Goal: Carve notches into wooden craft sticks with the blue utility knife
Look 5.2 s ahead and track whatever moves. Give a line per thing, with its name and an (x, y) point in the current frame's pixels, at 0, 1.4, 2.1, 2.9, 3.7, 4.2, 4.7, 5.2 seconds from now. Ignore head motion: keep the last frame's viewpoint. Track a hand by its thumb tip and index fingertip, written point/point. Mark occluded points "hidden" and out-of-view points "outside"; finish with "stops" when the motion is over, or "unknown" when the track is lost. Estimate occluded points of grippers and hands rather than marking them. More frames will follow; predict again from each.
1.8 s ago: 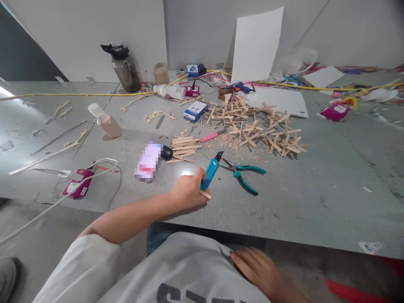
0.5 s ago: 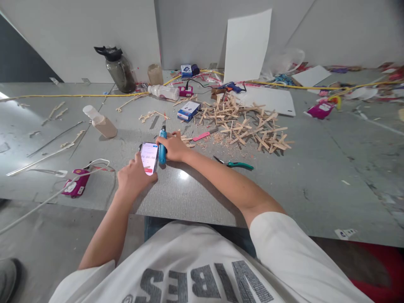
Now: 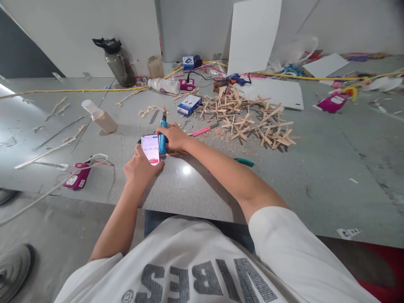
blue utility knife: (163, 135) (226, 166) (217, 175) (208, 182) (206, 170) (205, 173) (206, 169) (210, 168)
wooden craft stick: hidden (193, 175) (194, 172) (188, 166) (187, 163) (191, 165) stops
left hand: (161, 162)/(140, 149) (186, 173)/(189, 173) (186, 168)/(188, 169) (194, 166)/(191, 171) (190, 165)/(189, 171) (190, 168)/(187, 176) stops
right hand: (163, 144)/(157, 137) (214, 162)/(212, 155) (202, 173)/(200, 166) (201, 183)/(196, 183) (202, 177)/(208, 169) (200, 178)/(202, 177) (204, 174)/(203, 172) (206, 171)/(206, 169)

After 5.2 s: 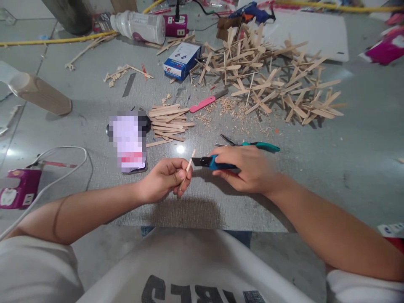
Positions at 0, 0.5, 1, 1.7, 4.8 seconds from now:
blue utility knife: (218, 163) (217, 161) (233, 141) (218, 162) hidden
left hand: (192, 171)/(186, 178) (193, 171)/(186, 178) (193, 173)/(186, 179) (193, 173)/(186, 179) outside
right hand: (212, 169)/(213, 165) (212, 168)/(211, 165) (223, 145)/(226, 136) (214, 166)/(209, 159) unknown

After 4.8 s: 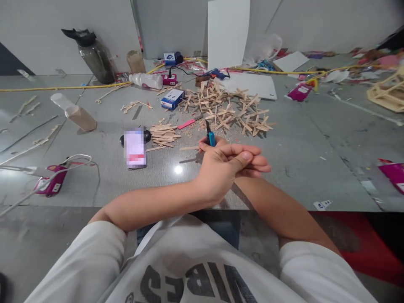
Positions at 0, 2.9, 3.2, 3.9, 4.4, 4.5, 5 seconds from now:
blue utility knife: hidden hidden hidden (202, 163) (203, 166) (218, 155) (215, 173)
left hand: (260, 150)/(258, 153) (170, 164)/(177, 161) (178, 180)/(179, 176) (179, 187)/(186, 171) (180, 188)/(188, 171) stops

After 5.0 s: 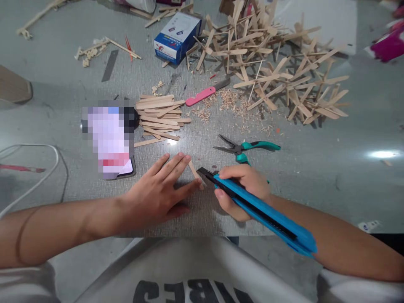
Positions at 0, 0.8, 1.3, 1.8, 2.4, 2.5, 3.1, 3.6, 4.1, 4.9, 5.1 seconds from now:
blue utility knife: (259, 210) (248, 212) (244, 210) (243, 214) (243, 214) (243, 215) (243, 216) (271, 204) (217, 207) (179, 182) (171, 171)
left hand: (188, 207)/(199, 182) (188, 208)/(200, 181) (188, 208)/(199, 182) (188, 208)/(200, 181) (188, 209)/(202, 181) (187, 210)/(202, 181) (186, 212)/(198, 183) (181, 207)/(202, 181) (208, 207)/(206, 210) (191, 173)/(192, 165) (191, 184)/(176, 153)
right hand: (214, 189)/(218, 179) (208, 186)/(209, 186) (209, 187)/(207, 185) (208, 188)/(204, 187) (209, 189)/(207, 190) (209, 189)/(208, 191) (208, 190)/(207, 193) (225, 184)/(233, 174) (193, 233)/(197, 175) (187, 211)/(196, 204) (183, 217)/(188, 206)

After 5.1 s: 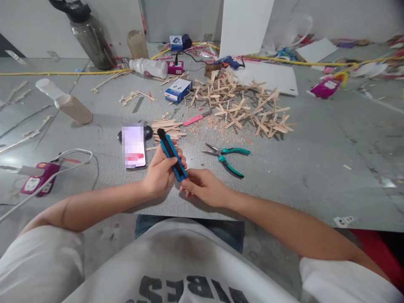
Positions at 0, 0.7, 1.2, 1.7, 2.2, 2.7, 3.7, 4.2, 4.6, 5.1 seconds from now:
blue utility knife: (172, 156) (177, 157) (164, 147) (151, 153) (166, 155) (173, 156) (161, 149) (150, 144) (155, 146) (156, 149)
black knife blade: hidden hidden (183, 161) (186, 146) (161, 82) (160, 88) stops
silver knife blade: (138, 104) (138, 104) (138, 104) (138, 104) (138, 104) (138, 104) (139, 106) (168, 124) (173, 137) (180, 154)
small black blade slider: hidden hidden (193, 167) (201, 150) hidden hidden (141, 101) (178, 118) (184, 130) (191, 147)
left hand: (181, 159)/(175, 145) (189, 155)/(178, 149) (170, 139)/(164, 138) (170, 153)/(160, 152) (175, 156)/(171, 157) (181, 162)/(175, 160) (172, 156)/(166, 151) (161, 144)/(152, 139) (179, 153)/(163, 143) (166, 147)/(156, 138)
right hand: (177, 183)/(184, 187) (185, 164)/(185, 171) (184, 166)/(191, 173) (188, 148)/(192, 154) (163, 80)/(163, 80) (163, 82)/(164, 74) (145, 108)/(144, 106) (172, 124)/(172, 124) (183, 155)/(180, 160) (177, 155)/(174, 150)

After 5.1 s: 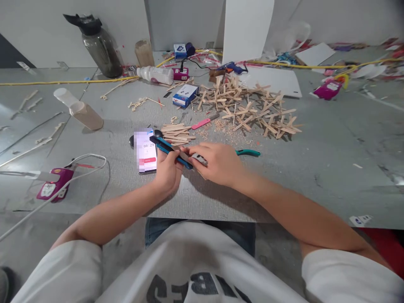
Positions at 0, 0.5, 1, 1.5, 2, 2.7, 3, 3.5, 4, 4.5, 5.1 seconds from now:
blue utility knife: (170, 152) (173, 152) (168, 146) (165, 146) (165, 144) (167, 145) (169, 146) (171, 145) (170, 145) (168, 144) (166, 144)
silver knife blade: (194, 157) (191, 161) (199, 164) (199, 161) (198, 162) (198, 163) (197, 165) (194, 161) stops
small black blade slider: (205, 150) (213, 167) (222, 169) (223, 167) (222, 168) (223, 170) (218, 172) (209, 166) (205, 171) stops
left hand: (180, 150)/(169, 142) (180, 149)/(173, 144) (169, 146)/(167, 138) (166, 145)/(164, 138) (167, 144)/(164, 138) (166, 143)/(165, 137) (179, 150)/(169, 136) (182, 153)/(172, 137) (182, 153)/(172, 136) (185, 155)/(170, 127) (188, 156)/(167, 137)
right hand: (191, 158)/(187, 153) (198, 169)/(205, 176) (208, 171)/(217, 179) (210, 168)/(220, 177) (208, 168)/(216, 178) (209, 169)/(215, 179) (204, 172)/(212, 180) (204, 167)/(199, 168) (201, 175)/(197, 173) stops

